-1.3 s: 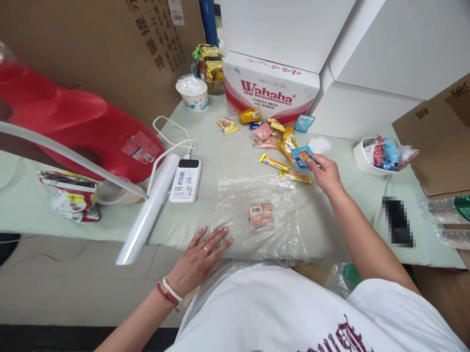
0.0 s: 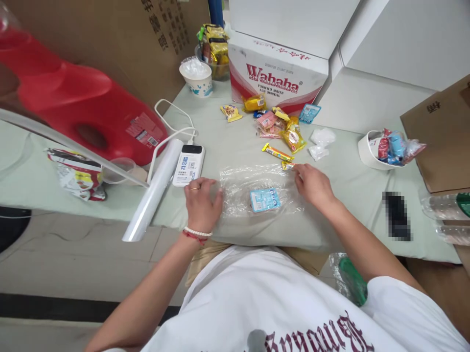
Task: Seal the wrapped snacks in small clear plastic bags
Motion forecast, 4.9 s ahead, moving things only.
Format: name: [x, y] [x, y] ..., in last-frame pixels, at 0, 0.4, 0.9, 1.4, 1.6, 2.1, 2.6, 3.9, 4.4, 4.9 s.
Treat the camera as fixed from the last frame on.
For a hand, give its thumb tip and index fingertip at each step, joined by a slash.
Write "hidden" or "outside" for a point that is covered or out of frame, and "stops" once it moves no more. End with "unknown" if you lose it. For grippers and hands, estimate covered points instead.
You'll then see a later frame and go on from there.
blue snack packet: [264, 199] [268, 198] [263, 199] [262, 201] [270, 198] [269, 200] [274, 192] hidden hidden hidden
clear plastic sheet: [258, 193] [260, 192] [260, 203] [264, 205] [278, 199] [272, 201] [271, 195] hidden hidden hidden
wad of clear plastic bags: [195, 67] [195, 67] [195, 67] [195, 67] [195, 67] [195, 67] [195, 67] [195, 67] [195, 67] [217, 110]
left hand: [219, 189]/[216, 182] [258, 213]/[272, 204] [219, 205]/[233, 204] [238, 214]/[235, 221] [263, 201]/[269, 204] [267, 200]/[260, 195] [276, 180]/[267, 190] [249, 197]/[242, 204] [240, 138]/[244, 140] [204, 88]/[207, 88]
right hand: [296, 176]/[291, 169] [260, 174]/[259, 172] [271, 218]/[253, 213] [269, 220]/[253, 216] [270, 220]/[258, 220] [285, 198]/[281, 197] [273, 211]/[271, 191] unknown

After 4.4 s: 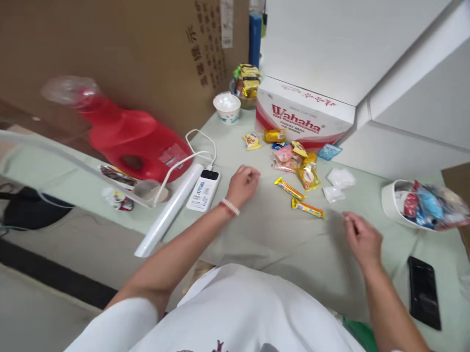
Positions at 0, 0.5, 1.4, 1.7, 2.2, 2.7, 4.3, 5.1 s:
white and blue paper cup: [227, 108] [230, 109] [266, 211] [272, 209] [296, 232] outside hidden hidden
wad of clear plastic bags: [226, 102] [238, 140] [261, 211] [310, 193] [333, 169] stops
clear plastic bowl: [246, 94] [246, 94] [246, 94] [246, 94] [246, 94] [246, 94] [246, 94] [239, 115]
bunch of assorted wrapped snacks: [248, 80] [248, 80] [248, 80] [248, 80] [248, 80] [248, 80] [248, 80] [238, 108]
left hand: [255, 175]/[259, 176] [232, 120]/[235, 119] [251, 224]/[260, 212] [258, 226]/[266, 220] [280, 242]/[284, 249] [278, 234]/[283, 231] [250, 123]/[254, 119] [239, 132]/[241, 124]
right hand: [352, 220]/[347, 216] [338, 259]/[335, 252] [268, 222]/[265, 214] [310, 199]/[312, 182] [318, 241]/[314, 224] outside [414, 213]/[415, 203] [384, 258]/[383, 252]

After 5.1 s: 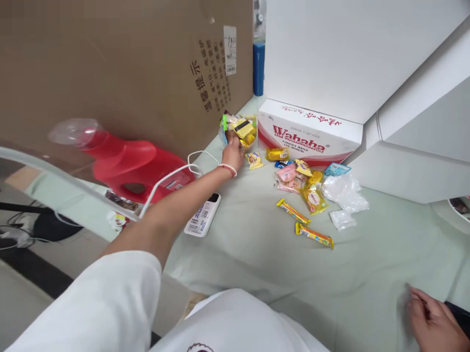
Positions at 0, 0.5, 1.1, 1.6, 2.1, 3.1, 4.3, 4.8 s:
clear plastic bowl: [240, 136] [276, 208] [385, 282] [408, 263] [423, 250] [407, 229] stops
bunch of assorted wrapped snacks: [240, 128] [276, 198] [292, 193] stops
square yellow snack packet: hidden [250, 126] [250, 126] [250, 126] [253, 138] [264, 248] stops
clear plastic sheet: [342, 220] [342, 220] [342, 220] [342, 220] [342, 220] [312, 255] [296, 264] [288, 260]
left hand: [241, 152]/[243, 143] [259, 197]/[259, 197] [342, 251]/[334, 252] [248, 133]/[248, 123] [254, 139]/[251, 137] [301, 274]/[299, 269] [264, 246]/[260, 252] [287, 271]/[281, 269]
right hand: [412, 301]/[410, 290] [413, 302]/[408, 289] [420, 328]/[397, 295] unknown

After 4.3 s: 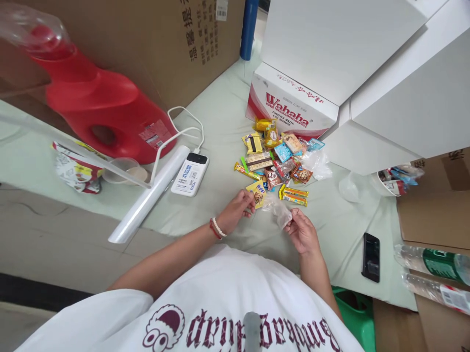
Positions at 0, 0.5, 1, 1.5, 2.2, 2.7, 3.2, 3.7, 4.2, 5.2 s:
clear plastic sheet: [279, 212] [272, 211] [276, 205] [278, 211] [255, 192] [258, 210] [258, 210] [264, 218] [260, 228] [257, 230]
left hand: [256, 196]/[250, 204] [275, 213]/[267, 215] [260, 204]/[255, 206] [263, 223]/[256, 225] [246, 185]/[242, 197] [248, 193]/[257, 200] [236, 179]/[239, 186] [251, 194]/[257, 196] [251, 199]/[246, 200] [239, 207]/[235, 214]
right hand: [292, 211]/[291, 216] [283, 220]/[280, 226] [286, 213]/[286, 217] [288, 209]/[290, 197] [289, 226]/[288, 230] [272, 214]/[272, 208] [271, 243]/[272, 244] [270, 219]/[275, 207] [284, 222]/[284, 221] [282, 233]/[284, 228]

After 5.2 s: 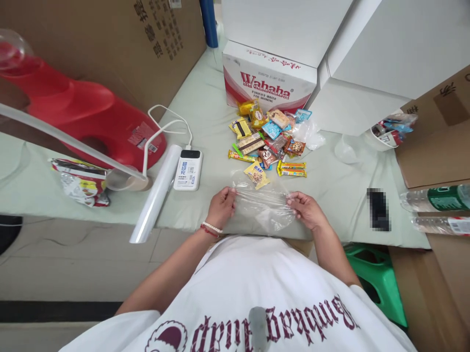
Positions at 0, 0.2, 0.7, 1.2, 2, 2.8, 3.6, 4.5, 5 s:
clear plastic sheet: [263, 206] [268, 201] [270, 203] [265, 198] [263, 210] [276, 214] [265, 211] [260, 213] [260, 215]
bunch of yellow candy sticks: [292, 169] [292, 169] [292, 169] [292, 169] [292, 169] [287, 170] [256, 206] [258, 211] [262, 209]
yellow candy stick: [241, 156] [241, 156] [241, 156] [241, 156] [241, 156] [241, 156] [241, 156] [263, 201] [263, 199]
left hand: [240, 187]/[238, 196] [238, 190]/[235, 200] [249, 193]/[241, 196] [242, 206]/[236, 193] [227, 218]/[236, 215] [247, 219]/[251, 202] [243, 215]/[245, 196] [222, 228]/[238, 218] [228, 223]/[234, 223]
right hand: [286, 202]/[287, 199] [297, 194]/[301, 195] [300, 196]/[303, 199] [290, 199]/[296, 191] [293, 209]/[293, 197] [295, 179]/[295, 162] [260, 210]/[262, 199] [268, 218]/[265, 212] [286, 233]/[279, 227]

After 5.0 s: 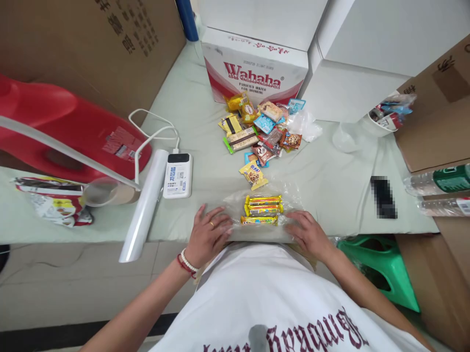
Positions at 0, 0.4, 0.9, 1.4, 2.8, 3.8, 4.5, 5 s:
clear plastic sheet: [261, 215] [261, 199] [262, 205] [255, 210] [268, 206] [258, 204] [260, 204] hidden
bunch of yellow candy sticks: [261, 213] [261, 213] [261, 213] [257, 213] [269, 206] [260, 201] [260, 204] hidden
left hand: [227, 228]/[234, 227] [232, 199]/[226, 193] [233, 194]/[230, 186] [233, 197]/[233, 185] [260, 208]/[262, 208] [248, 205]/[252, 205] [247, 196]/[247, 190] [220, 208]/[217, 206]
right hand: [291, 232]/[283, 226] [285, 195]/[287, 195] [264, 188]/[260, 171] [268, 205]/[260, 205] [288, 208]/[290, 200] [259, 217]/[252, 205] [261, 216]/[252, 207] unknown

